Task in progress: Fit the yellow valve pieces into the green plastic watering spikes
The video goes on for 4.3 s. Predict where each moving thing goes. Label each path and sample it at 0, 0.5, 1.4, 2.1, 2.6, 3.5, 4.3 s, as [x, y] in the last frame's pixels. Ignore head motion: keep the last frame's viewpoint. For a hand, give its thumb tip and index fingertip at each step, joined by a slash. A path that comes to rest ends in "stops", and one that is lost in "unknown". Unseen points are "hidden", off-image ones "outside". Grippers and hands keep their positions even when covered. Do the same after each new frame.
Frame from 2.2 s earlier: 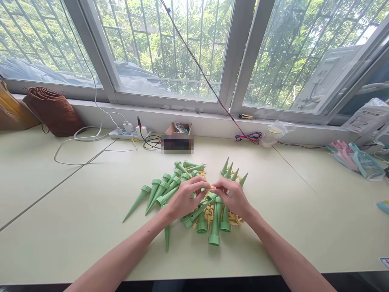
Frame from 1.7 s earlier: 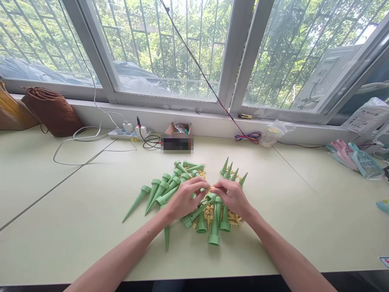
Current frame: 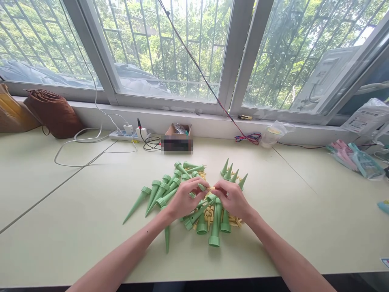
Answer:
green plastic watering spike: [200, 190] [200, 190] [204, 193] [211, 181] [206, 186] [209, 186] [250, 209]
small yellow valve piece: [211, 189] [211, 190] [211, 190] [212, 173] hidden hidden hidden
left hand: [208, 191]/[211, 191] [208, 191]/[211, 192] [208, 194]/[214, 192] [202, 181]/[204, 182] [204, 183]/[209, 176] [204, 185]/[208, 185] [205, 183]/[208, 184]
right hand: [213, 190]/[216, 195] [213, 189]/[220, 198] [213, 191]/[208, 191] [219, 186]/[211, 185] [215, 192]/[206, 193] [214, 191]/[210, 189] [253, 194]/[255, 200]

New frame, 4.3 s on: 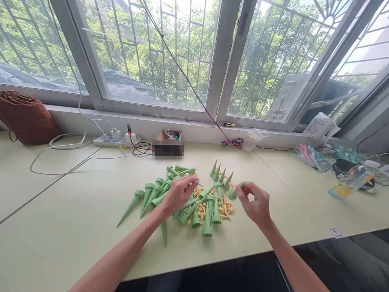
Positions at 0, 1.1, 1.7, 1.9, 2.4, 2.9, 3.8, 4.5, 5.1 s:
green plastic watering spike: [234, 192] [235, 184] [234, 180] stops
green plastic watering spike: [220, 192] [220, 192] [220, 192] [219, 192] [216, 184] [198, 181] [189, 180] [189, 183] [188, 184]
left hand: [197, 182]/[200, 184] [198, 185]/[199, 191] [200, 187]/[192, 199] [200, 187]/[192, 198] [199, 186]/[195, 196] [198, 181]/[197, 178] [188, 170]/[187, 173] stops
right hand: [238, 188]/[239, 192] [235, 180]/[238, 184] [223, 190]/[228, 197] [220, 192]/[225, 197] [217, 185]/[222, 193] [200, 190]/[202, 195] [205, 187]/[203, 183] [199, 187]/[192, 184] [199, 190]/[194, 188]

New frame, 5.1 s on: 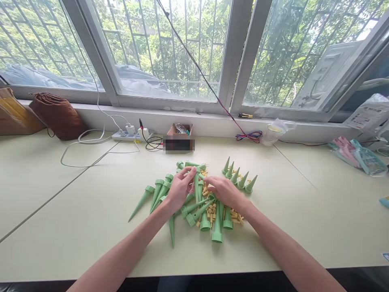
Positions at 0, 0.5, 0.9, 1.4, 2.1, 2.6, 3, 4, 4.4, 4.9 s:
green plastic watering spike: [196, 184] [196, 184] [197, 182] [200, 183] [203, 185] [206, 187] [206, 189] stops
left hand: [197, 168]/[197, 173] [197, 168]/[196, 173] [197, 168]/[196, 173] [198, 170]/[196, 174] [202, 173]/[200, 179] [205, 177]/[205, 182] [207, 179]/[206, 183] [209, 185]/[208, 181] [210, 185]/[207, 182] [210, 186]/[207, 184]
right hand: [210, 188]/[204, 185] [210, 188]/[204, 186] [209, 187]/[206, 187] [217, 183]/[209, 180] [219, 182]/[212, 183] [217, 184]/[210, 183] [216, 184]/[210, 184] [216, 185]/[212, 186] [216, 187]/[212, 189] [215, 186]/[215, 193]

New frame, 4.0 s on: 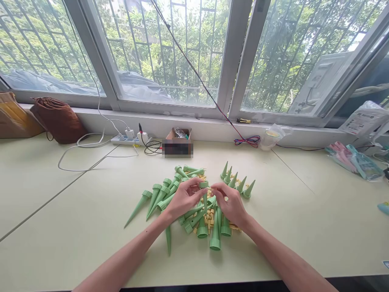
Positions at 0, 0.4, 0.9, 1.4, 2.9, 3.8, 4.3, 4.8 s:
left hand: [208, 190]/[206, 186] [208, 190]/[206, 187] [208, 190]/[205, 189] [208, 189]/[204, 189] [208, 188]/[205, 187] [209, 191]/[207, 192] [210, 192]/[207, 194] [208, 190]/[206, 189]
right hand: [214, 190]/[211, 191] [214, 192]/[211, 194] [213, 191]/[213, 199] [213, 190]/[211, 197] [212, 192]/[210, 192] [214, 191]/[214, 200] [214, 192]/[213, 195] [212, 193]/[211, 191]

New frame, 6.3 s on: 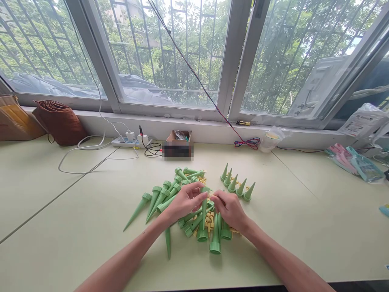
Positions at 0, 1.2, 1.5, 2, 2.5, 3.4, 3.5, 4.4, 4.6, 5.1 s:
left hand: [209, 193]/[207, 192] [209, 195]/[208, 193] [209, 192]/[206, 193] [205, 189]/[204, 193] [207, 191]/[205, 190] [212, 200]/[208, 200] [212, 200]/[209, 199] [205, 188]/[203, 193] [205, 189]/[204, 196] [207, 190]/[204, 195]
right hand: [212, 196]/[215, 207] [214, 195]/[217, 208] [213, 194]/[215, 205] [211, 198]/[210, 193] [211, 199]/[211, 198] [216, 195]/[225, 206] [216, 195]/[226, 206] [213, 195]/[208, 190] [214, 196]/[208, 195] [213, 196]/[213, 204]

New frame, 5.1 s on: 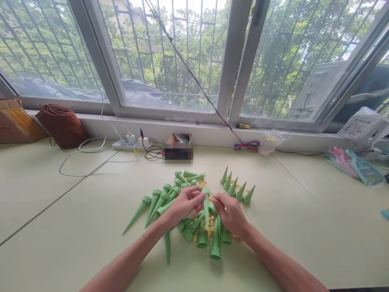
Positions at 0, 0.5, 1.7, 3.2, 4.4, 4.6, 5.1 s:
green plastic watering spike: [206, 204] [207, 202] [211, 192] [209, 200] [213, 198] [213, 199] [210, 196]
left hand: [207, 193]/[204, 199] [210, 200]/[209, 194] [208, 199]/[209, 189] [209, 198]/[207, 206] [211, 202]/[218, 193] [211, 201]/[218, 200] [206, 191]/[201, 211]
right hand: [214, 199]/[213, 208] [215, 200]/[217, 210] [218, 195]/[220, 207] [218, 198]/[216, 207] [221, 193]/[225, 206] [221, 194]/[225, 206] [219, 195]/[217, 202]

